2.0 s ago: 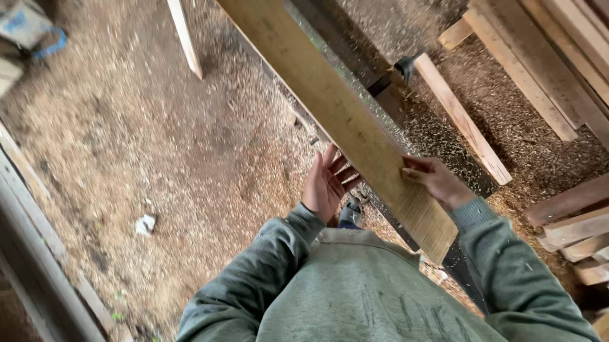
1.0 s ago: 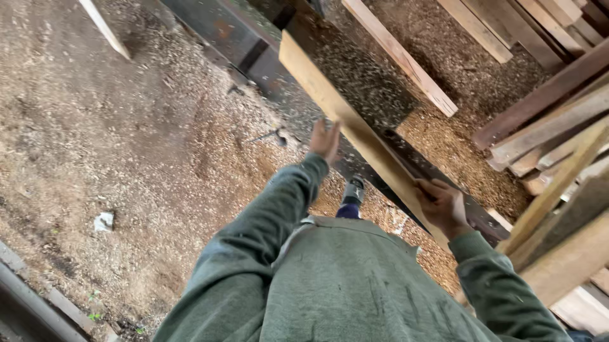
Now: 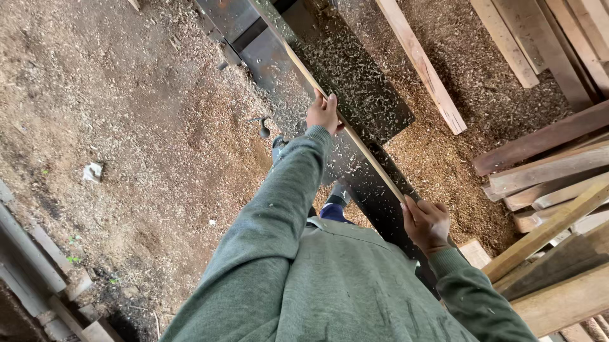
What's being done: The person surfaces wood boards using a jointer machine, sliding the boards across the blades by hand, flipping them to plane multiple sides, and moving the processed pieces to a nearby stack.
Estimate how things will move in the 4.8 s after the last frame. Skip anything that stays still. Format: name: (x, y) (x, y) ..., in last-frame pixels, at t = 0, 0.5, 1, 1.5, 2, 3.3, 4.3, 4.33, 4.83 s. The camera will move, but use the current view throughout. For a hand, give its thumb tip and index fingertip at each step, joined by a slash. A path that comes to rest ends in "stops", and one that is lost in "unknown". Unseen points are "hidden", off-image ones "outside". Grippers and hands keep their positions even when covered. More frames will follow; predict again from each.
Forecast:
thin flat light-brown wooden board: (346, 127) (349, 119) (348, 117) (346, 114) (342, 108) (329, 78) (341, 115) (341, 116) (346, 131)
left hand: (334, 97)/(318, 90) (335, 85)/(323, 83) (334, 82)/(321, 79) (332, 80)/(315, 74) (329, 74)/(309, 67) (314, 38)/(296, 35) (328, 80)/(310, 74) (328, 81)/(310, 75) (333, 96)/(316, 90)
right hand: (404, 204)/(405, 197) (406, 196)/(407, 191) (406, 193)/(406, 187) (403, 191)/(403, 186) (400, 185)/(401, 179) (388, 158)/(389, 155) (402, 198)/(403, 192) (402, 199)/(404, 193) (406, 211)/(408, 204)

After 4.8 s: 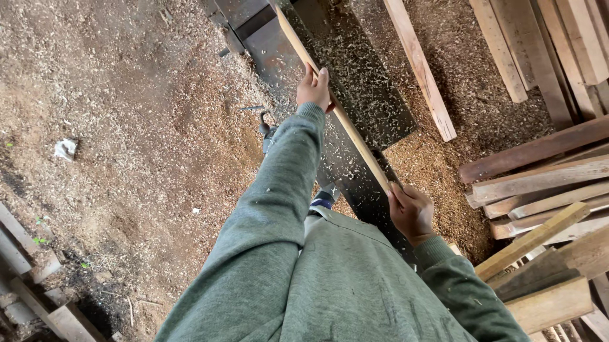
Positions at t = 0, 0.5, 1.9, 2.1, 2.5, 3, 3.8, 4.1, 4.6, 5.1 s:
thin flat light-brown wooden board: (337, 108) (331, 95) (317, 45) (309, 26) outside (325, 16) (349, 89) (350, 101) (357, 128) (360, 188)
left hand: (326, 71)/(308, 65) (319, 62)/(303, 55) (304, 3)/outside outside outside outside (271, 83)/(323, 86) (270, 93)/(325, 97) (280, 107)/(323, 117) (325, 171)/(327, 181)
right hand: (390, 192)/(392, 185) (384, 181)/(385, 176) (372, 134)/(372, 131) (365, 115)/(366, 115) (351, 87)/(352, 90) (369, 88)/(370, 84) (422, 121)/(422, 114) (425, 130)/(427, 123) (423, 155)/(425, 148) (401, 219)/(403, 213)

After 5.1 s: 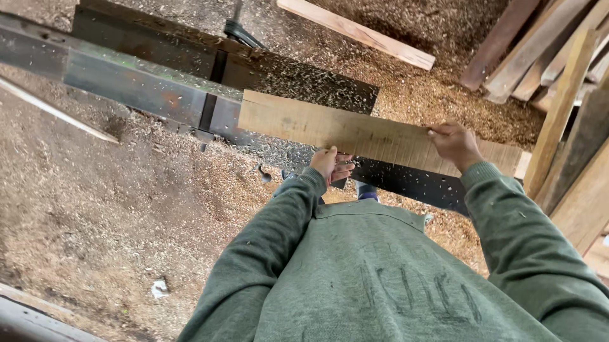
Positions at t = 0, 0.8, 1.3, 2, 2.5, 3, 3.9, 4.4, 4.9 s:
thin flat light-brown wooden board: (373, 138) (374, 144) (373, 148) (378, 152) (379, 153) (388, 145) (353, 125) (342, 119) (333, 116)
left hand: (333, 147)/(343, 154) (312, 167)/(315, 133) (313, 173)/(314, 141) (291, 170)/(308, 156) (316, 152)/(318, 156) (351, 135)/(329, 136) (360, 123)/(334, 122) (350, 120)/(324, 119) (341, 115)/(316, 114)
right hand: (430, 135)/(429, 129) (397, 180)/(411, 150) (395, 187)/(407, 159) (399, 193)/(413, 165) (424, 170)/(440, 146) (446, 157)/(449, 156) (434, 153)/(438, 150) (423, 147)/(422, 141) (416, 144)/(406, 139)

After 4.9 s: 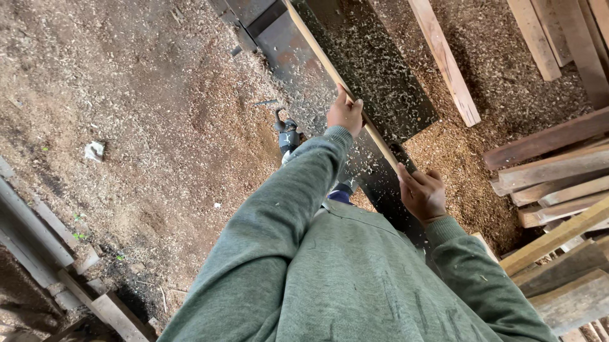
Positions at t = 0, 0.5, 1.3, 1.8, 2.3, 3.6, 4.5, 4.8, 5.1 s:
thin flat light-brown wooden board: (350, 98) (341, 81) (334, 65) (331, 52) (331, 41) outside outside outside outside
left hand: (358, 102)/(336, 84) (354, 89)/(343, 80) (346, 74)/(324, 56) (342, 59)/(319, 42) (339, 43)/(314, 25) outside outside outside outside
right hand: (402, 176)/(397, 165) (398, 165)/(392, 157) (391, 151)/(386, 144) (388, 138)/(381, 131) (385, 122)/(379, 118) (343, 30)/(337, 24) outside outside outside

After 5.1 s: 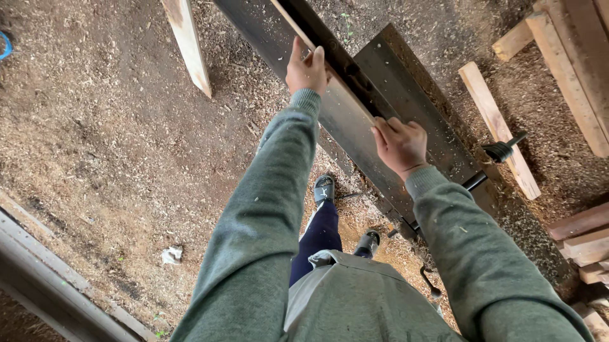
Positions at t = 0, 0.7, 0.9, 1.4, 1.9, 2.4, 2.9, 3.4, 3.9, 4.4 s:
thin flat light-brown wooden board: (323, 66) (410, 218) (415, 238) (406, 280) (394, 287) (389, 287) (384, 299) (389, 312) (398, 318) (425, 312)
left hand: (321, 48)/(293, 35) (328, 219)/(377, 235) (338, 253)/(391, 275) (329, 289)/(379, 297) (326, 294)/(367, 293) (323, 295)/(363, 286) (317, 297)/(357, 287) (317, 310)/(357, 299) (329, 313)/(368, 304) (392, 296)/(401, 284)
right hand: (375, 123)/(377, 123) (484, 264)/(476, 251) (493, 282)/(481, 272) (487, 310)/(477, 293) (468, 313)/(462, 297) (475, 304)/(462, 301) (492, 325)/(464, 311) (485, 334)/(461, 322) outside/(474, 338) outside

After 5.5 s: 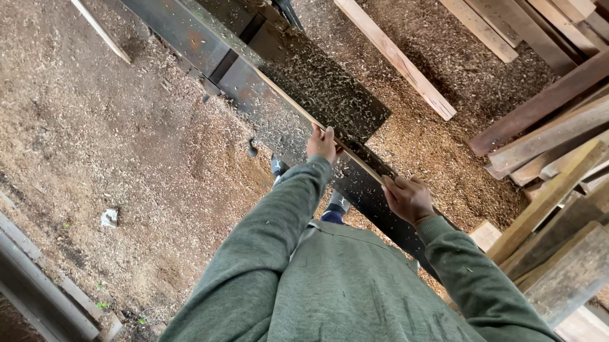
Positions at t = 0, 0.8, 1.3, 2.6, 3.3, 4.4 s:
thin flat light-brown wooden board: (329, 135) (310, 117) (298, 102) (248, 36) (229, 25) outside
left hand: (331, 130)/(320, 128) (314, 114)/(303, 111) (304, 100)/(297, 99) (251, 29)/(240, 28) (233, 20)/(222, 15) outside
right hand: (385, 186)/(385, 180) (368, 171)/(365, 165) (360, 160)/(355, 153) (309, 97)/(306, 92) (290, 85)/(284, 80) (244, 18)/(232, 3)

